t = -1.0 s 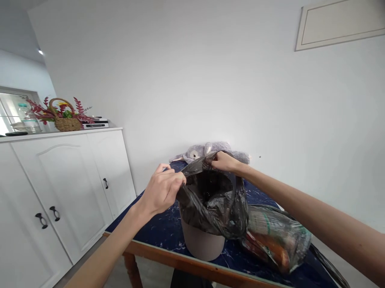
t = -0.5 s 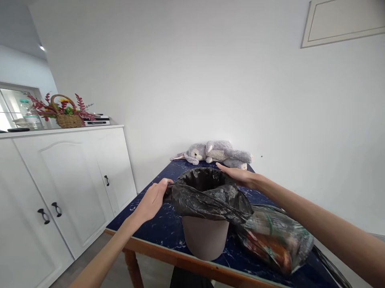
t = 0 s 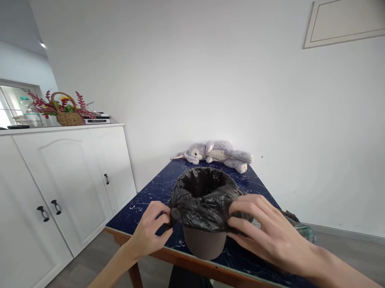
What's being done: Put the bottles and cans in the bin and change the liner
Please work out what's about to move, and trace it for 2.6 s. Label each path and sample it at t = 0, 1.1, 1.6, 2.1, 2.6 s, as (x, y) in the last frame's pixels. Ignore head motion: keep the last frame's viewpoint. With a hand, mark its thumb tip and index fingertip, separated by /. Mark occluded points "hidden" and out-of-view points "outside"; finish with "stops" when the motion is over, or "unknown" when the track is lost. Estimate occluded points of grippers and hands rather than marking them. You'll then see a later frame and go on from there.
small mauve plastic bin: (205, 219) (215, 189) (243, 181) stops
black bin liner: (205, 199) (213, 173) (243, 166) (248, 168) (248, 168)
left hand: (169, 219)/(169, 228) (168, 212)/(167, 208) stops
right hand: (234, 229)/(229, 225) (217, 183)/(219, 177) (242, 171)/(244, 165) (209, 236)/(209, 245) (215, 235)/(212, 245)

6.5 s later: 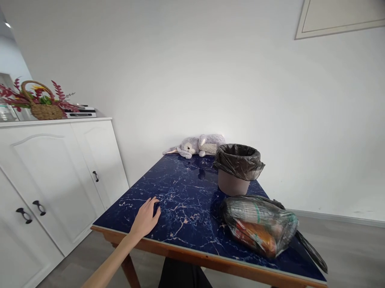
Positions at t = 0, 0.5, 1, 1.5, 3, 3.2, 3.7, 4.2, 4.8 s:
translucent black garbage bag: (259, 225) (259, 225) (259, 225) (234, 219) (200, 203) (202, 202) (204, 201) (211, 202) (202, 200)
left hand: (160, 208)/(160, 202) (160, 208)/(160, 202) (160, 207)/(160, 201) (180, 225)/(186, 218) (196, 207)/(197, 208) (187, 199)/(187, 200) (192, 204)/(190, 196) (202, 187)/(202, 191) (198, 221)/(206, 224)

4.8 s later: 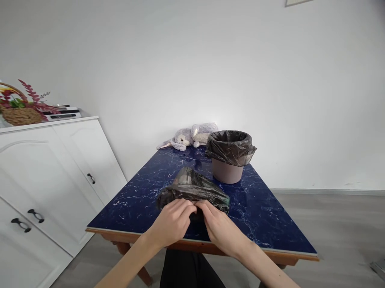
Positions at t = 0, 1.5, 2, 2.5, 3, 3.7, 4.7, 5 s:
translucent black garbage bag: (193, 192) (194, 196) (191, 202) (190, 201) (189, 201) (180, 224) (172, 220) (172, 222)
clear water bottle with teal cap: hidden (171, 202) (153, 199) (145, 192) (153, 211) (184, 204) (61, 166) (122, 177)
left hand: (188, 214)/(197, 215) (154, 205)/(151, 196) (124, 186)/(125, 183) (113, 182)/(113, 182) (123, 186)/(125, 183) (141, 193)/(146, 189) (99, 175)/(76, 162) (130, 177)/(118, 172)
right hand: (208, 217)/(193, 207) (207, 215)/(203, 205) (208, 216)/(201, 202) (208, 216)/(200, 202) (206, 216)/(199, 204) (207, 204)/(206, 191) (183, 231)/(174, 220) (194, 225)/(183, 209)

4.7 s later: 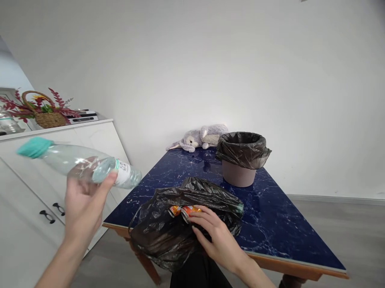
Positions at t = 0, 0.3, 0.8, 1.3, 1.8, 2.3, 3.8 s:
translucent black garbage bag: (183, 220) (183, 222) (183, 224) (186, 214) (203, 193) (201, 204) (205, 214)
clear water bottle with teal cap: (87, 164) (136, 175) (148, 176) stops
clear water bottle with teal cap: hidden hidden hidden hidden (209, 189) hidden (101, 211)
orange soda can: (191, 212) (191, 212) (191, 212) (191, 212) (191, 212) (200, 205) hidden
left hand: (119, 173)/(99, 160) (144, 176)/(133, 170) (154, 176)/(142, 171) (201, 244)/(212, 231) (201, 194)/(193, 174) (190, 222)/(199, 206) (129, 225)/(118, 200)
right hand: (195, 231)/(186, 220) (206, 226)/(195, 209) (208, 220)/(198, 201) (221, 218)/(209, 211) (228, 202)/(225, 179) (222, 196)/(217, 189) (232, 228)/(226, 228)

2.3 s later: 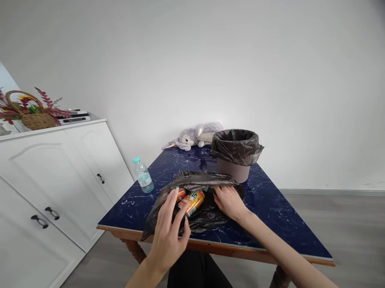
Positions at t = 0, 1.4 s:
translucent black garbage bag: (195, 202) (199, 212)
left hand: (183, 220)/(191, 204) (120, 227)/(109, 202)
right hand: (216, 194)/(211, 186) (225, 224)/(220, 225)

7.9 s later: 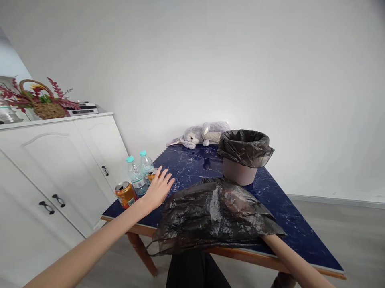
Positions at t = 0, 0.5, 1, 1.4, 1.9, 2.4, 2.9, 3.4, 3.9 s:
translucent black garbage bag: hidden (222, 221) (221, 224) (223, 231) (215, 216) (209, 214) (205, 212) (212, 205) (214, 203)
left hand: (167, 190)/(176, 180) (197, 214)/(200, 199) (207, 205)/(209, 190) (208, 204)/(211, 192) (190, 201)/(186, 191) (181, 208)/(182, 194) (180, 221)/(186, 202) (170, 203)/(171, 206) (192, 206)/(196, 193)

